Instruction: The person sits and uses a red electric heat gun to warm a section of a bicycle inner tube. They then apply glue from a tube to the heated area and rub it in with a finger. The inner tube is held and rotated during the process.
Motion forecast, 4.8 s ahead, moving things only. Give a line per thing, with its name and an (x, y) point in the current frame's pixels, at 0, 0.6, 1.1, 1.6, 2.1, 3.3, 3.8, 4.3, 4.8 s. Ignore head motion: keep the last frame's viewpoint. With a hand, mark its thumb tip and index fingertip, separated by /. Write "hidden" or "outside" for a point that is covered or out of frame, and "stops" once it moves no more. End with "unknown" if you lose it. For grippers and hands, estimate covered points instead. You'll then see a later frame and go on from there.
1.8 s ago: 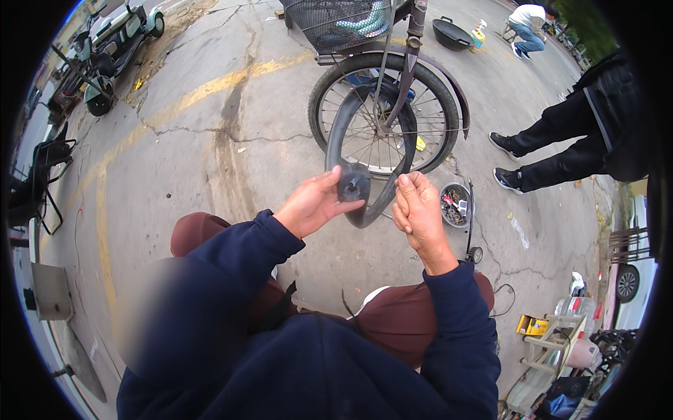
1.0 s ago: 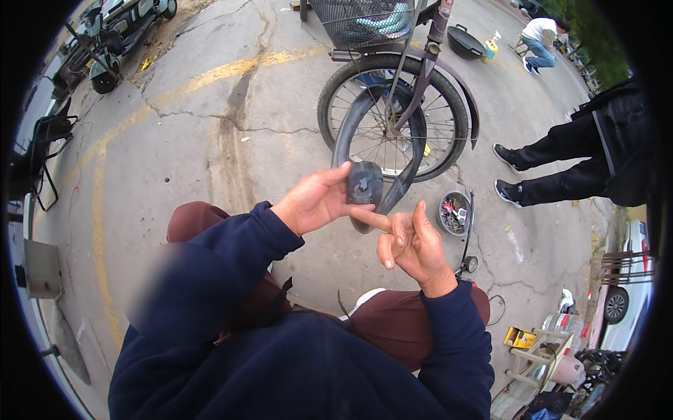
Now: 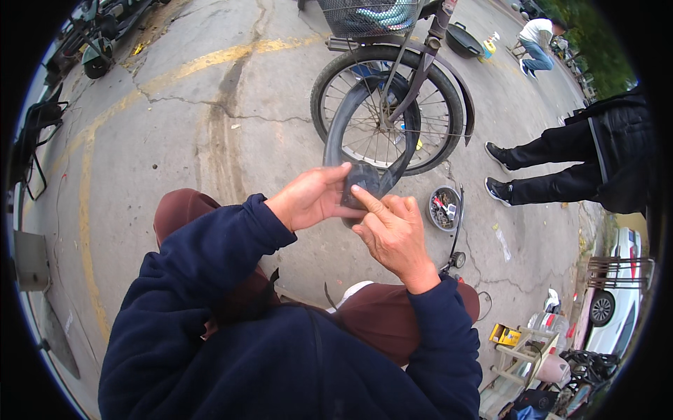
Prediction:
right hand: (356, 230)/(375, 228) (354, 230)/(371, 228) (351, 226)/(369, 226) (352, 219)/(371, 223) (353, 224)/(371, 227) (348, 214)/(366, 221) (354, 223)/(371, 226) (351, 230)/(370, 230) (358, 221)/(375, 224)

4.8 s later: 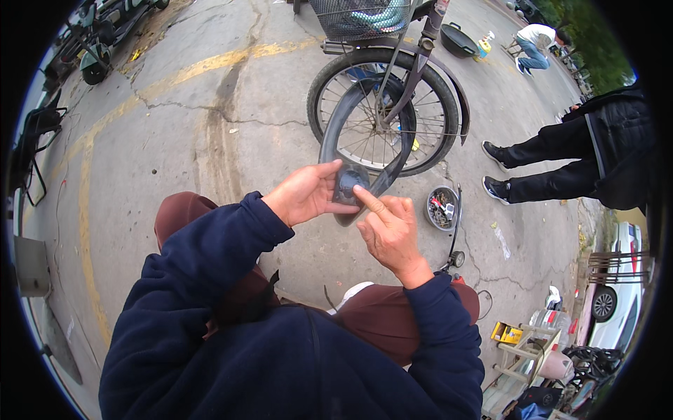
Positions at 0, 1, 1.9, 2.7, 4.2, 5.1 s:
right hand: (355, 222)/(372, 224) (353, 227)/(370, 224) (354, 229)/(371, 227) (345, 233)/(366, 230) (350, 233)/(369, 230) (353, 234)/(372, 229)

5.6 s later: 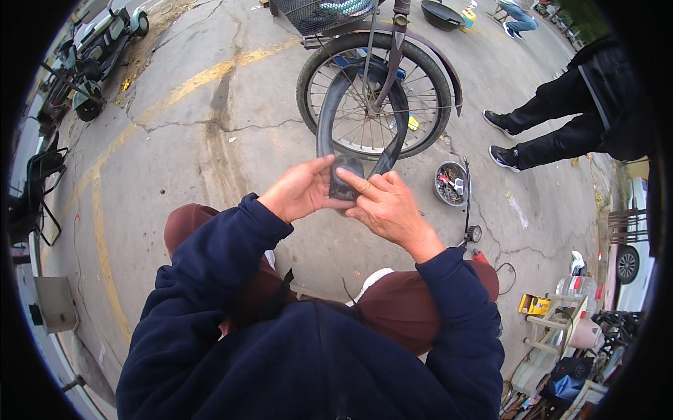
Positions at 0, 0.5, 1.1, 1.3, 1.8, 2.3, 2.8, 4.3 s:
black bicycle inner tube: (349, 167) (347, 172) (336, 175) (328, 178) (327, 181) (316, 188) (308, 191) (273, 160)
metal bowl of small parts: (452, 183) (452, 183) (452, 183) (452, 183) (452, 183) (452, 183) (451, 182) (318, 187)
left hand: (328, 156)/(350, 165) (328, 156)/(350, 164) (321, 159)/(345, 168) (320, 161)/(345, 173) (320, 166)/(345, 177) (306, 172)/(327, 176) (297, 180)/(314, 184) (251, 142)/(268, 139)
right hand: (353, 218)/(367, 208) (352, 227)/(365, 216) (361, 205)/(349, 189) (357, 205)/(344, 189) (360, 206)/(350, 194) (357, 234)/(350, 230) (436, 189)/(433, 196) (328, 204)/(328, 209)

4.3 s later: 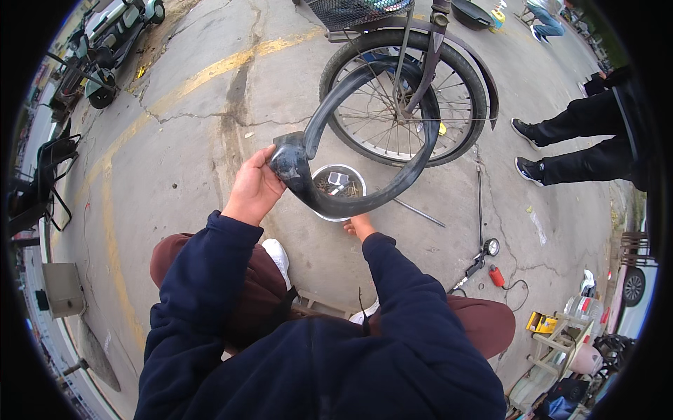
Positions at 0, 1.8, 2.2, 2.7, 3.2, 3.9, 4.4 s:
black bicycle inner tube: (291, 163) (329, 157) (324, 155) (312, 153) (311, 145) (338, 130) (338, 130)
metal bowl of small parts: (338, 190) (331, 192) (322, 200) (311, 213) (307, 213) (317, 211) (317, 211)
left hand: (267, 146)/(286, 143) (303, 165)/(289, 161) (300, 209)/(297, 201) (290, 224)/(287, 214) (284, 221)/(284, 207) (285, 126)/(311, 117) (416, 199)/(425, 192)
right hand: (347, 208)/(347, 212) (380, 224)/(382, 215) (376, 228)/(380, 218) (358, 232)/(362, 219) (352, 229)/(354, 212) (372, 166)/(371, 163) (437, 202)/(419, 196)

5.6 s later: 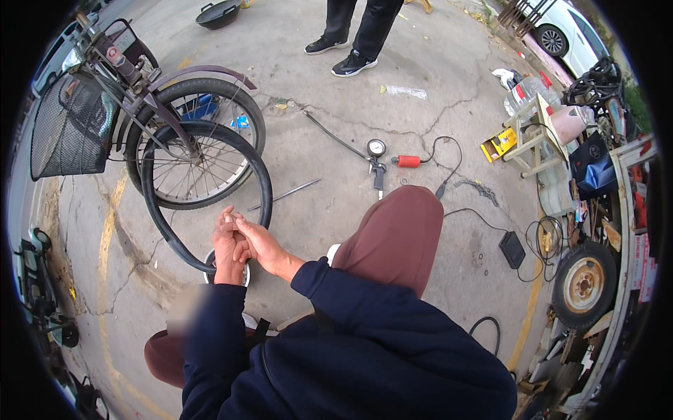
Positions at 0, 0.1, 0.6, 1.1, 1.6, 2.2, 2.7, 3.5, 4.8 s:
left hand: (221, 214)/(231, 210) (221, 214)/(230, 211) (225, 212)/(238, 219) (234, 210)/(241, 204) (221, 213)/(237, 221) (260, 206)/(269, 196) (244, 180)/(244, 173) (246, 209)/(257, 209) (213, 187)/(234, 176)
right hand: (240, 218)/(225, 222) (238, 220)/(223, 227) (241, 227)/(228, 220) (260, 205)/(246, 203) (231, 239)/(227, 221) (228, 216)/(226, 197) (269, 155)/(251, 158) (231, 202)/(225, 200) (264, 151)/(236, 161)

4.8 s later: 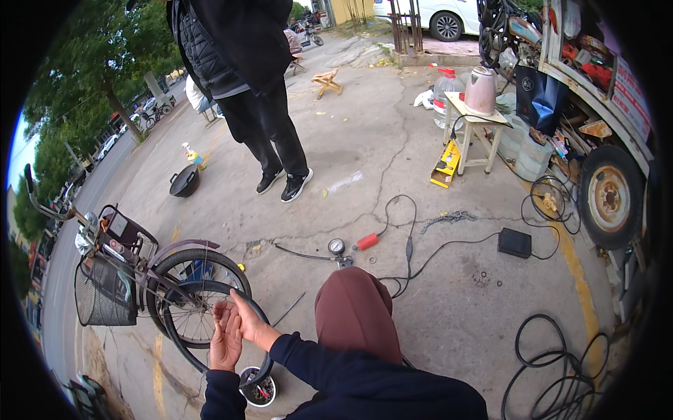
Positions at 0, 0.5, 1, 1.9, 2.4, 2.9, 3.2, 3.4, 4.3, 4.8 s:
left hand: (211, 323)/(224, 312) (191, 323)/(207, 317) (204, 347)/(198, 342) (188, 363)/(186, 362) (194, 367)/(190, 365) (199, 374)/(197, 371) (206, 375)/(205, 374) (211, 373)/(210, 371) (240, 375)/(235, 363) (252, 389)/(259, 384)
right hand: (232, 290)/(216, 302) (229, 317)/(216, 327) (232, 331)/(232, 324) (206, 399)/(206, 392) (205, 361)/(199, 356) (412, 295)/(408, 292) (391, 347)/(392, 346) (368, 318)/(372, 317) (310, 286)/(316, 282) (344, 253)/(348, 251)

